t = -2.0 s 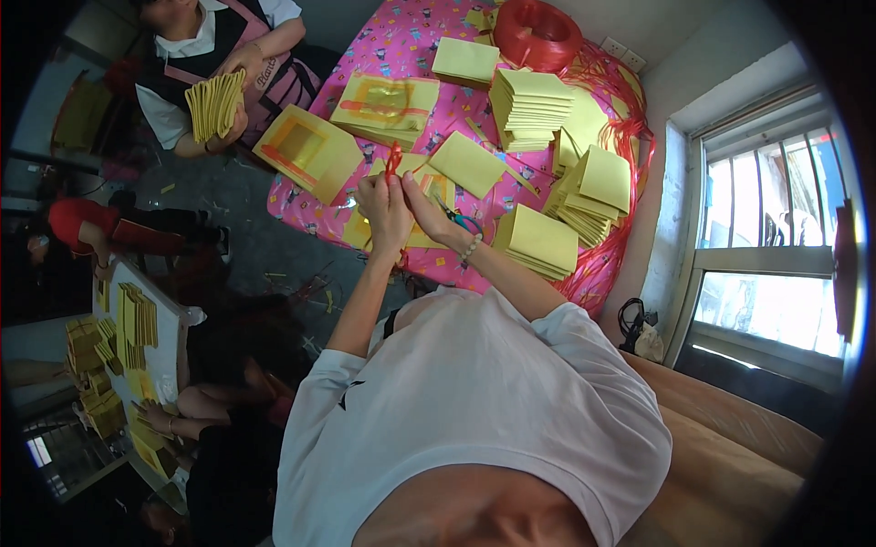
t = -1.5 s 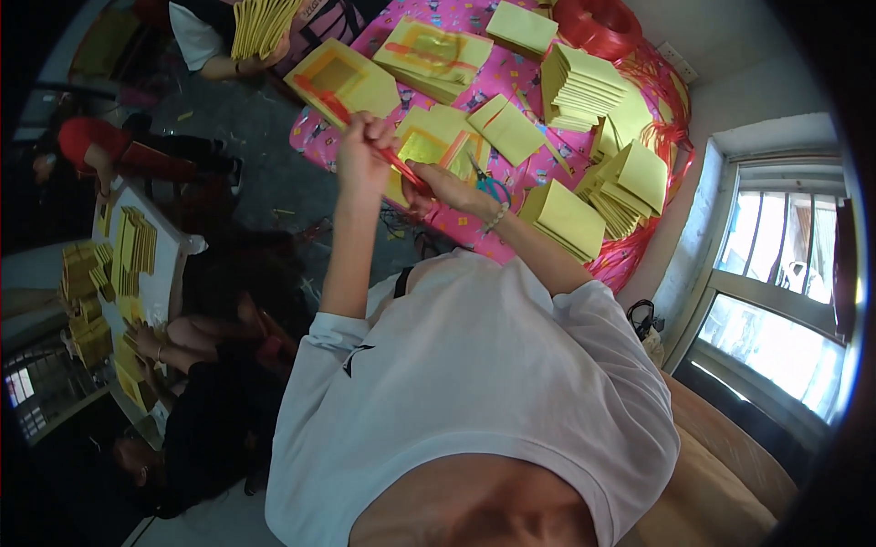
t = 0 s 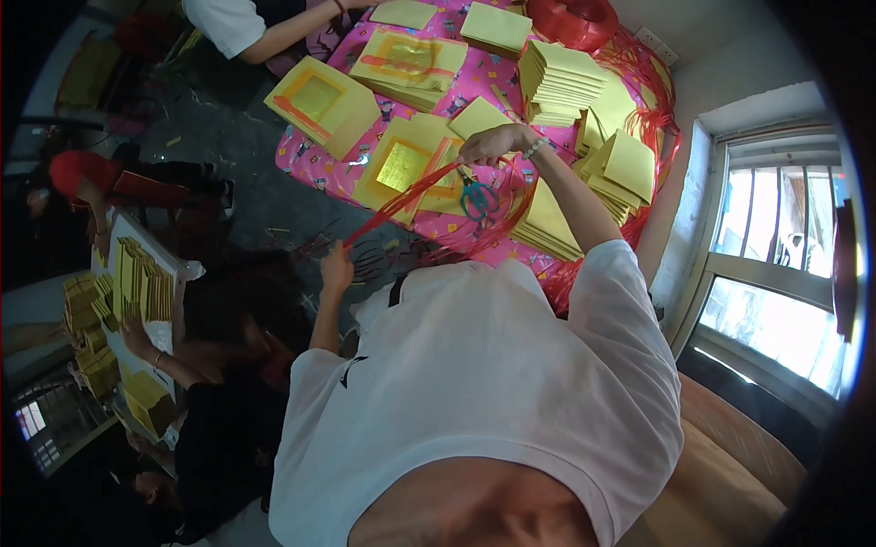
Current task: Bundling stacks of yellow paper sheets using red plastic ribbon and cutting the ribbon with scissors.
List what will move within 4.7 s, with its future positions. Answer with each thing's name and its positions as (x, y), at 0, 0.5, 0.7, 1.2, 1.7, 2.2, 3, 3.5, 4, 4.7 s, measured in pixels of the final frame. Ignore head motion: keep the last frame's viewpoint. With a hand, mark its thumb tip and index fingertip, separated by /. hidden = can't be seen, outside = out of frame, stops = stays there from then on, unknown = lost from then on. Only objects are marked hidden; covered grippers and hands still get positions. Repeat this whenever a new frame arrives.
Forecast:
bunch of red plastic ribbon strands: (404, 200) (419, 181) (412, 192) (431, 175) (427, 187) (459, 168) (436, 140) (447, 130) (447, 122) (397, 154)
left hand: (347, 249)/(342, 236) (389, 201)/(390, 193) (351, 240)/(351, 236) (432, 194)/(428, 183) (385, 230)/(385, 220) (462, 173)/(456, 164) (446, 153)/(457, 158) (458, 148)/(454, 137) (468, 144)/(464, 120) (375, 119)/(389, 123)
right hand: (456, 163)/(474, 171) (447, 167)/(464, 176) (470, 160)/(485, 167) (438, 180)/(444, 181) (474, 161)/(488, 166) (461, 170)/(470, 170) (481, 136)/(473, 127) (455, 114)/(447, 113) (459, 116)/(459, 109) (429, 139)/(415, 136)

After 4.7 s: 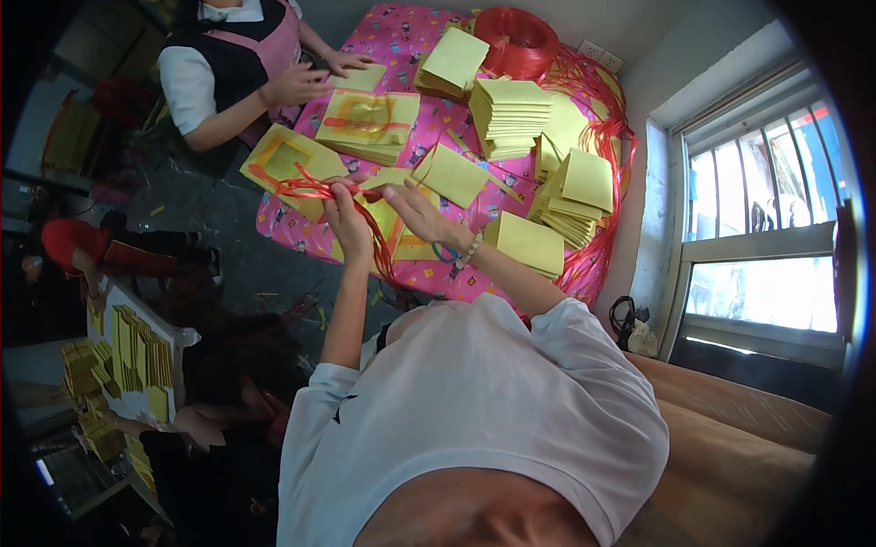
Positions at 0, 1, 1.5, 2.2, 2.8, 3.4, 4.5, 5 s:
bunch of red plastic ribbon strands: (363, 212) (372, 271) (377, 262) (380, 254) (386, 251) (382, 253) (408, 232) (402, 204)
left hand: (339, 182)/(352, 183) (317, 310)/(328, 311) (352, 286)/(352, 278) (393, 270)/(386, 252) (351, 310)/(337, 293) (340, 295)/(339, 289) (397, 256)/(396, 248) (399, 215)/(400, 211)
right hand: (390, 193)/(379, 192) (398, 236)/(416, 240) (393, 248)/(409, 254) (377, 262)/(386, 263) (409, 237)/(422, 240) (422, 224)/(437, 228) (426, 219)/(439, 220) (426, 203)/(431, 202)

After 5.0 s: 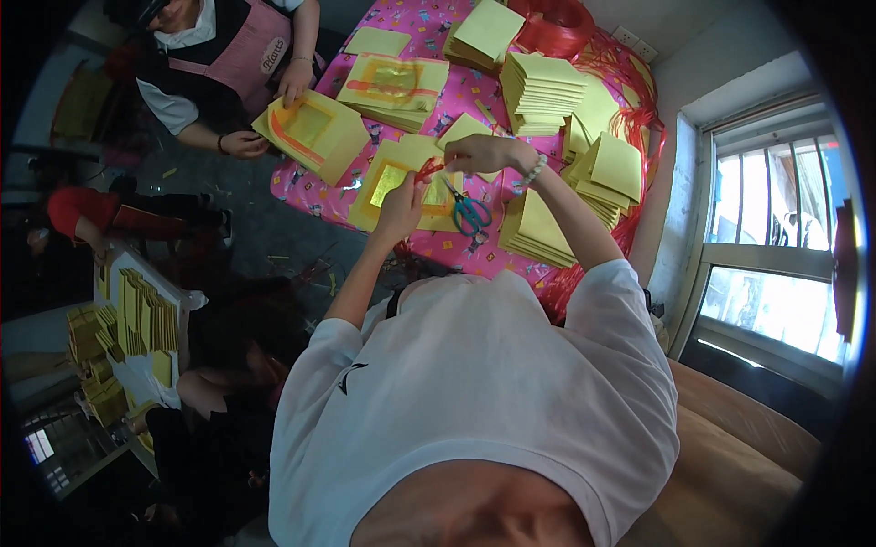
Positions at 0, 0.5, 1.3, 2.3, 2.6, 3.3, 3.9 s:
bunch of red plastic ribbon strands: (426, 172) (422, 152) (361, 217) (393, 237) (394, 238) (382, 244) (384, 228)
left hand: (422, 184)/(423, 180) (431, 163)/(433, 158) (275, 210)/(281, 217) (400, 231)/(388, 213) (387, 248)/(385, 232) (385, 251)/(362, 212) (360, 247)/(359, 238)
right hand: (451, 173)/(456, 172) (433, 146)/(425, 146) (415, 206)/(433, 224) (388, 238)/(401, 239) (402, 241)/(419, 244) (388, 243)/(403, 244) (411, 218)/(430, 224)

